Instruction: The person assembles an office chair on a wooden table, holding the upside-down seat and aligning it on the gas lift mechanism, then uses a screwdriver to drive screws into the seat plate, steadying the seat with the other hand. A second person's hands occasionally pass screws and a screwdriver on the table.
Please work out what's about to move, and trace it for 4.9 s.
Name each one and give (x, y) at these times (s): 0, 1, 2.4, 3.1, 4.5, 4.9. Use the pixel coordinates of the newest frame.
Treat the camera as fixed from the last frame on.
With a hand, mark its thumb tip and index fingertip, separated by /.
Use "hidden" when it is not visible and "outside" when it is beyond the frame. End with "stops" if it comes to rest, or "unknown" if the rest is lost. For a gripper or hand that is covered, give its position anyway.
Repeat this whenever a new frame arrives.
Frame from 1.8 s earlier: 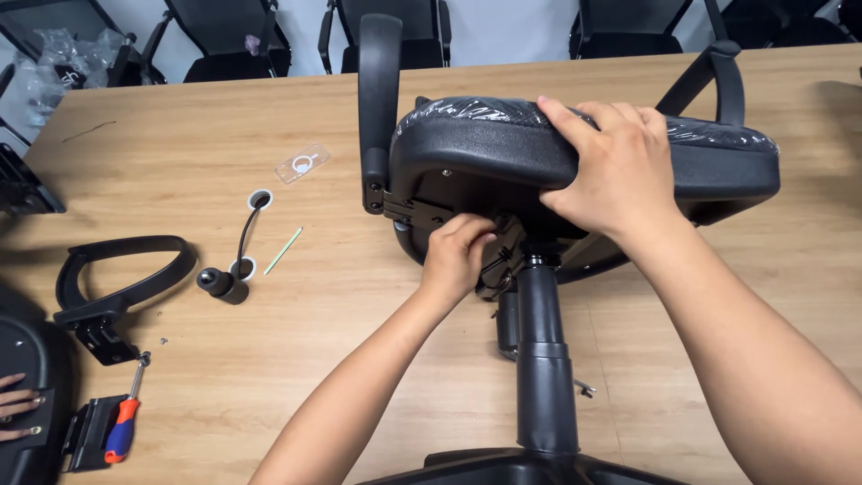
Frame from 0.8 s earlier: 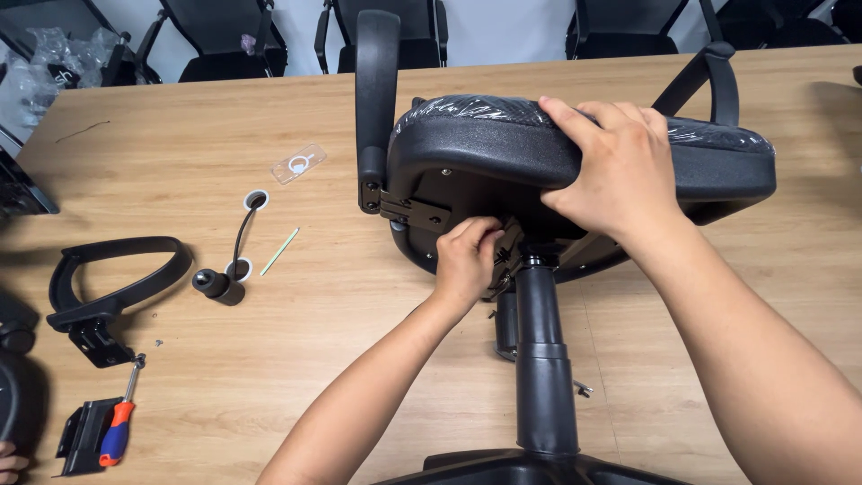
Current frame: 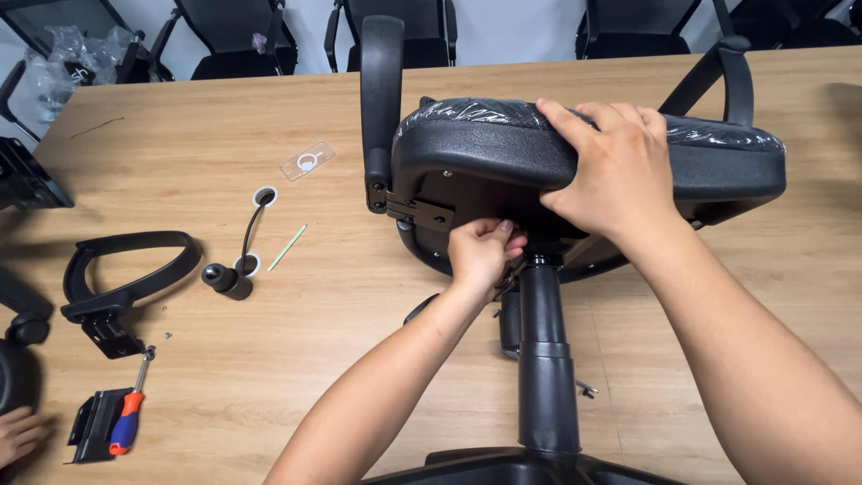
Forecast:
left hand: (507, 219)/(511, 224) (504, 211)/(516, 224) (512, 214)/(505, 225) (507, 223)/(495, 227) (504, 223)/(495, 232) (506, 212)/(516, 229)

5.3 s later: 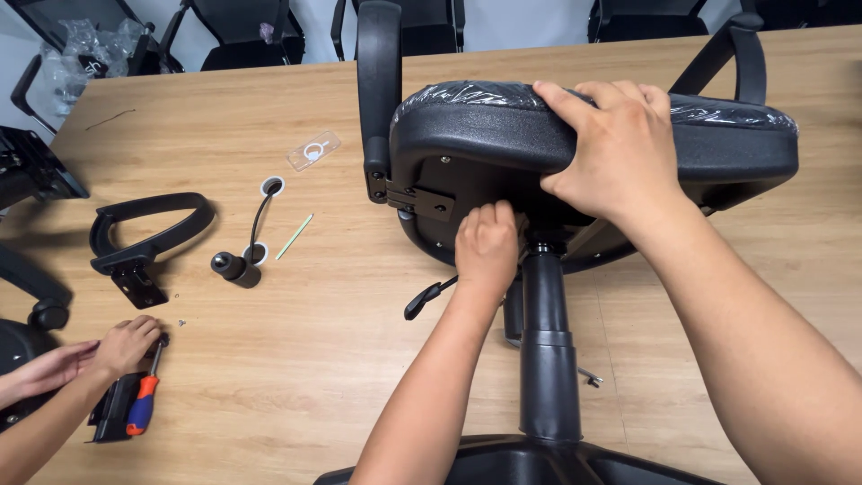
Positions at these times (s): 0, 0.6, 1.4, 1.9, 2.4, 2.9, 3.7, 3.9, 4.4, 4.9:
black office chair: (558, 187) (560, 188) (560, 186) (559, 186) (557, 185) (560, 185) (558, 188) (559, 189) (561, 192) (575, 196)
left hand: (506, 216)/(501, 220) (499, 218)/(501, 213) (514, 205)/(509, 216) (514, 207)/(505, 206) (511, 205)/(504, 214) (519, 223)/(501, 220) (509, 204)/(498, 215) (507, 206)/(494, 209) (524, 217)/(514, 213) (519, 219)/(517, 212)

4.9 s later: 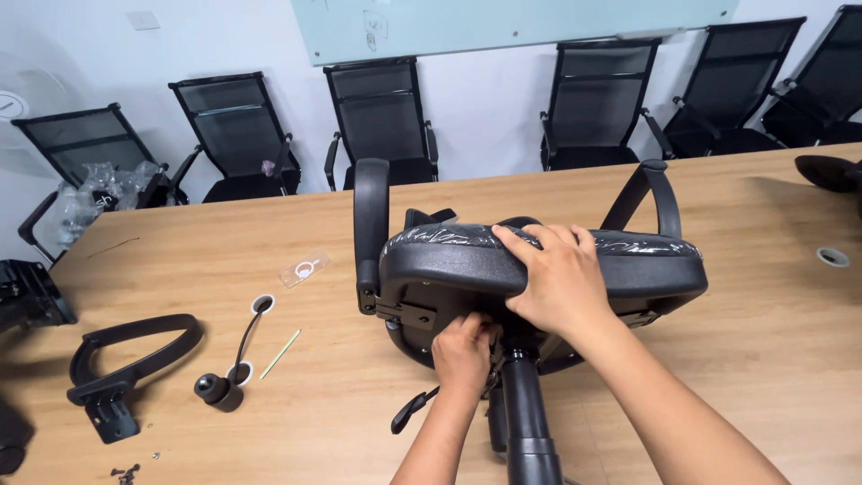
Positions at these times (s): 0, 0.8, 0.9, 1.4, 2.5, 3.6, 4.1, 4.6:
left hand: (488, 324)/(486, 317) (474, 325)/(481, 317) (471, 329)/(481, 321) (486, 331)/(489, 325) (474, 324)/(482, 316) (481, 321)/(481, 312) (476, 327)/(479, 309) (475, 326)/(480, 311)

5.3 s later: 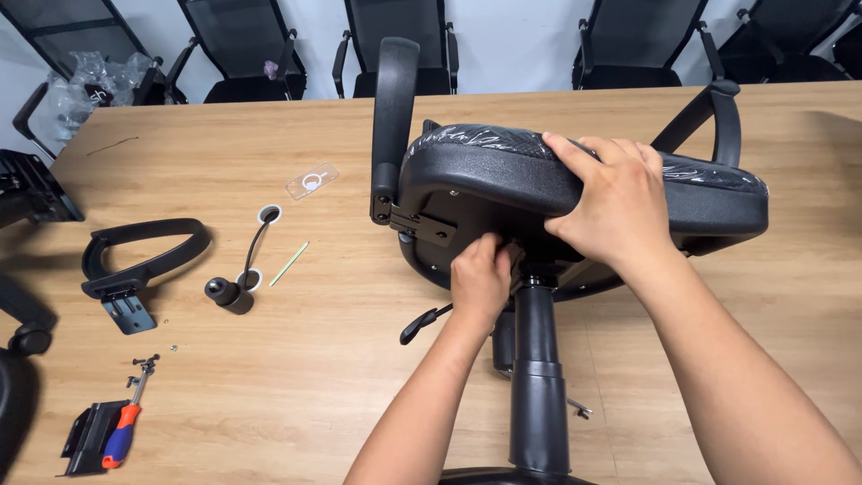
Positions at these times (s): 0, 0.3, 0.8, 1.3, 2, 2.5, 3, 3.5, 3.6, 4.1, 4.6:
blue and grey screwdriver: hidden hidden hidden hidden hidden hidden hidden hidden hidden (581, 337) (556, 328)
left hand: (505, 253)/(499, 241) (504, 259)/(505, 243) (500, 232)/(517, 245) (445, 204)/(411, 203) (473, 193)/(430, 129) (462, 195)/(419, 131) (458, 202)/(418, 140) stops
right hand: (553, 223)/(548, 141) (552, 223)/(547, 142) (552, 222)/(546, 141) (550, 220)/(545, 137) (556, 218)/(560, 142) (534, 400)/(552, 354) (550, 381)/(562, 372) (579, 389)/(574, 383) (578, 392)/(576, 392) (602, 336)/(601, 337) (556, 330)/(554, 321)

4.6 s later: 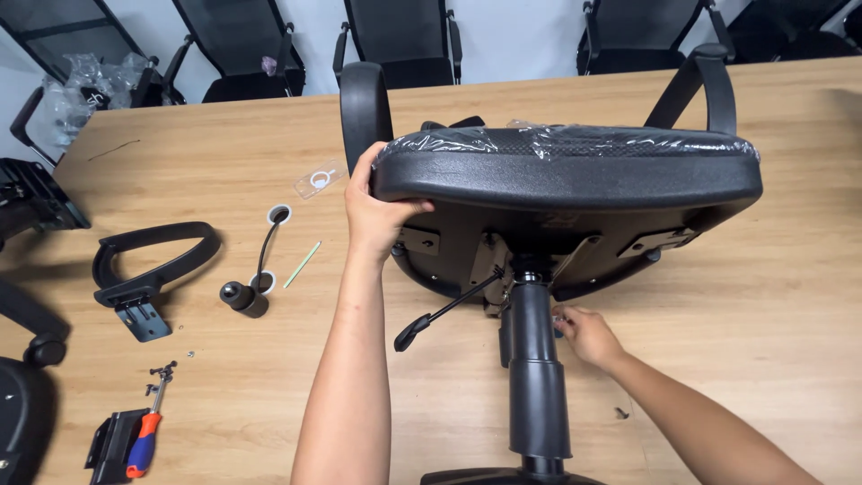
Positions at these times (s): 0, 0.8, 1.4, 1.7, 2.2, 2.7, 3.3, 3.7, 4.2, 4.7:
blue and grey screwdriver: (558, 323) (523, 343) (511, 336) (510, 334) (506, 332) (497, 333) (499, 331) (489, 332) (496, 329) (500, 328)
left hand: (441, 205)/(400, 145) (446, 209)/(402, 146) (442, 212)/(400, 151) (415, 209)/(391, 139) (410, 208)/(411, 142) (416, 206)/(412, 141) (413, 203)/(411, 140) (411, 206)/(420, 144) (406, 210)/(416, 147) (410, 211)/(412, 147)
right hand: (557, 325)/(555, 315) (519, 332)/(509, 334) (509, 334)/(499, 331) (508, 331)/(496, 334) (504, 328)/(493, 329) (505, 325)/(488, 327) (509, 322)/(492, 335) (494, 330)/(485, 335) (498, 331)/(489, 337) (509, 336)/(494, 335)

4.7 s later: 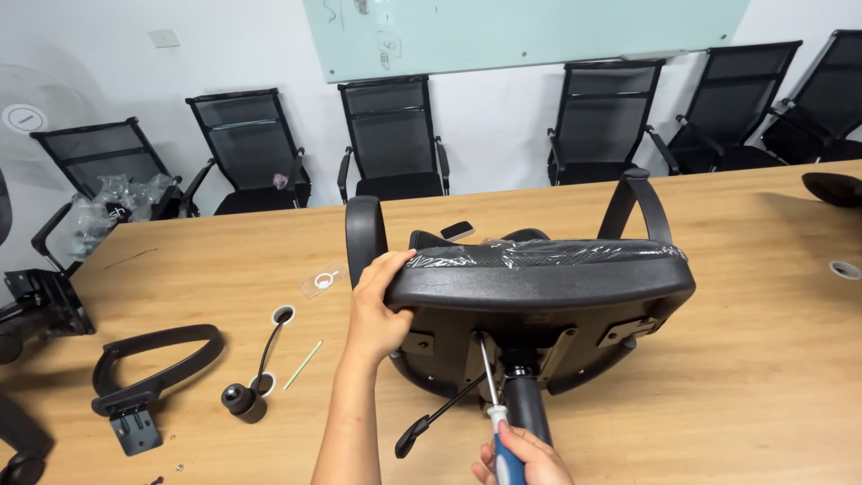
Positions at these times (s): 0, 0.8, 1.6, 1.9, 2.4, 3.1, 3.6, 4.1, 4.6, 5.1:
blue and grey screwdriver: (500, 419) (498, 426) (498, 425) (498, 421) (611, 414) (622, 414) (622, 415) (622, 415) (609, 412) (625, 412)
right hand: (509, 427)/(494, 428) (501, 432)/(484, 436) (503, 429)/(484, 435) (504, 424)/(484, 429) (597, 430)/(604, 422) (620, 432)/(631, 415) (619, 433)/(629, 414) (620, 434)/(630, 413) (616, 423)/(610, 415) (635, 430)/(640, 426)

